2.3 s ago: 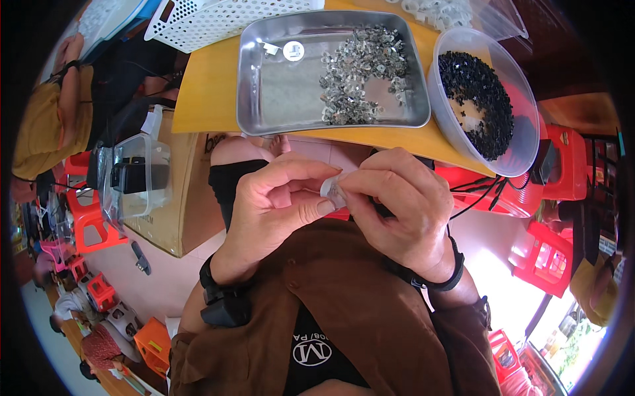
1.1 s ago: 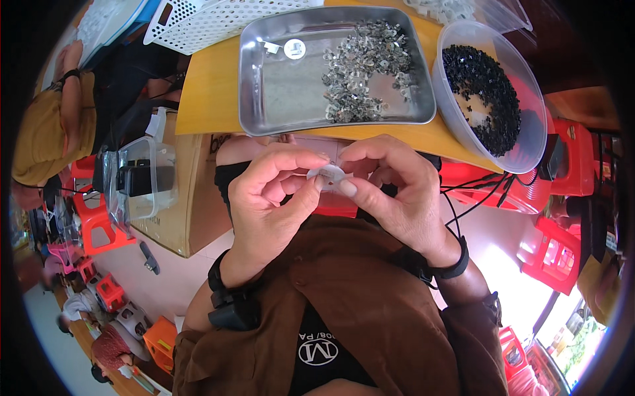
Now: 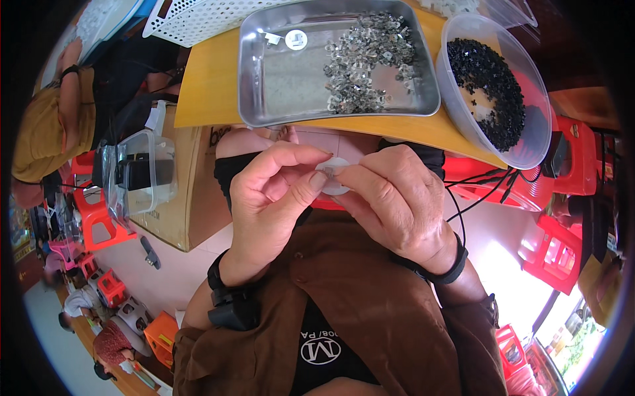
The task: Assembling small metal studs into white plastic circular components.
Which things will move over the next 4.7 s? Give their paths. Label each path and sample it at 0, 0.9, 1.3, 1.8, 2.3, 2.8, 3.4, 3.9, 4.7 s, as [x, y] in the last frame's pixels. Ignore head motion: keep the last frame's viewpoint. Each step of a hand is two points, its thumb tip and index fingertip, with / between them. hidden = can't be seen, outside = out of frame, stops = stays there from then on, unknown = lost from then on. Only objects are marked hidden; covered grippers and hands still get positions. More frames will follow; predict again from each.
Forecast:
white plastic circular component: [333, 176] [341, 173] [341, 168] [343, 174] [345, 175] [348, 177] [345, 173] [341, 169] [340, 170]
left hand: [322, 176]/[324, 152] [336, 187]/[336, 153] [321, 174]/[329, 144] [330, 186]/[334, 150] unknown
right hand: [351, 190]/[347, 171] [360, 189]/[360, 173] [351, 181]/[358, 160] [364, 184]/[359, 168] [363, 182]/[358, 171] [366, 187]/[363, 171] [365, 188]/[357, 169] [361, 184]/[358, 161] [352, 187]/[356, 158]

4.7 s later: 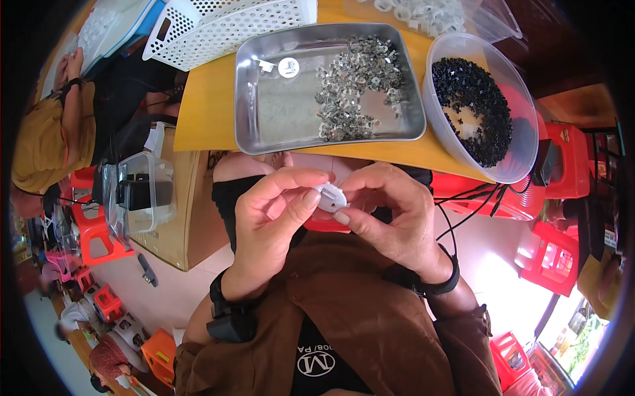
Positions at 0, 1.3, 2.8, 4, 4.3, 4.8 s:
left hand: [317, 199]/[324, 178] [319, 203]/[330, 183] [309, 210]/[316, 186] [316, 212]/[321, 190] [312, 210]/[316, 187] [310, 206]/[316, 181]
right hand: [342, 212]/[345, 185] [337, 227]/[343, 186] [486, 119]/[479, 113] [475, 115]/[465, 105] [466, 122]/[461, 111] [456, 115]/[450, 106]

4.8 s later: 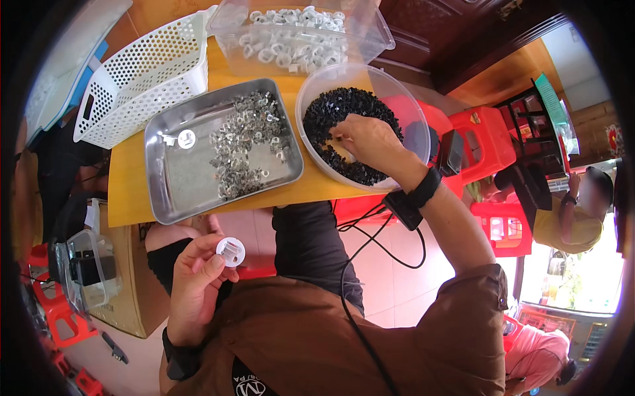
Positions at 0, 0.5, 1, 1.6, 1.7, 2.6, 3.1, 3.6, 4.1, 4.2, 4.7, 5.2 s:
white plastic circular component: [230, 251] [228, 254] [230, 253] [234, 256] [248, 256] [242, 252] [236, 256] [241, 264] [246, 267] [247, 267] [232, 260] [230, 257]
small black plastic piece: hidden hidden hidden [346, 158] [327, 190] [247, 258] [237, 249] [243, 256] [246, 258] [246, 258] [236, 254] [242, 258]
left hand: [218, 259]/[220, 237] [215, 259]/[217, 240] [217, 259]/[219, 240] [224, 260]/[225, 233] [235, 261]/[241, 236] [239, 262]/[240, 253] [229, 254]/[233, 244] [232, 258]/[239, 249] [234, 259]/[248, 255] [236, 260]/[248, 256] [234, 261]/[232, 254] [235, 263]/[233, 254]
right hand: [344, 142]/[337, 135] [350, 142]/[345, 141] [353, 141]/[352, 140] [354, 161]/[348, 154] [332, 194]/[329, 184] [267, 271]/[258, 267] [250, 256]/[247, 241] [247, 259]/[245, 247] [250, 260]/[247, 255] [251, 260]/[247, 255] [251, 252]/[247, 240] [247, 259]/[247, 248]

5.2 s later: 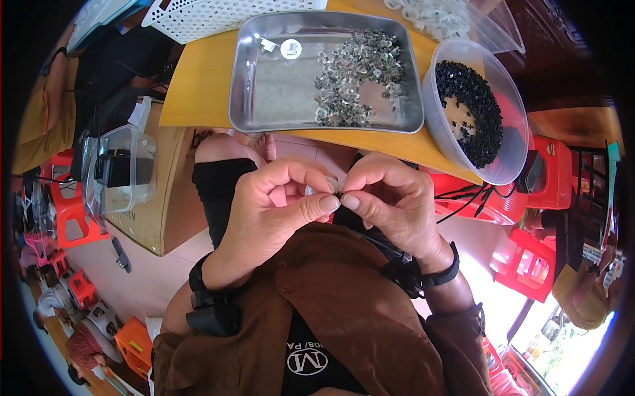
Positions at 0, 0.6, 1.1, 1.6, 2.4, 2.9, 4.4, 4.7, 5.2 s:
white plastic circular component: [325, 190] [327, 184] [318, 183] [327, 187] [328, 168] [333, 168] [320, 176] [349, 174] [303, 166]
small black plastic piece: [339, 196] [350, 184] [332, 178] [332, 176] [327, 164] hidden hidden hidden hidden
left hand: [331, 199]/[329, 188] [325, 191]/[324, 150] [326, 203]/[317, 162] [331, 203]/[319, 171] [322, 178]/[319, 154] [325, 175]/[323, 159] [322, 176]/[319, 155] [345, 174]/[337, 159] [297, 163]/[288, 155]
right hand: [343, 199]/[346, 186] [356, 186]/[354, 183] [347, 185]/[351, 174] [349, 181]/[350, 174] [345, 170]/[344, 161] [340, 172]/[345, 154] [337, 191]/[332, 158] [355, 185]/[355, 161] [323, 180]/[310, 157]

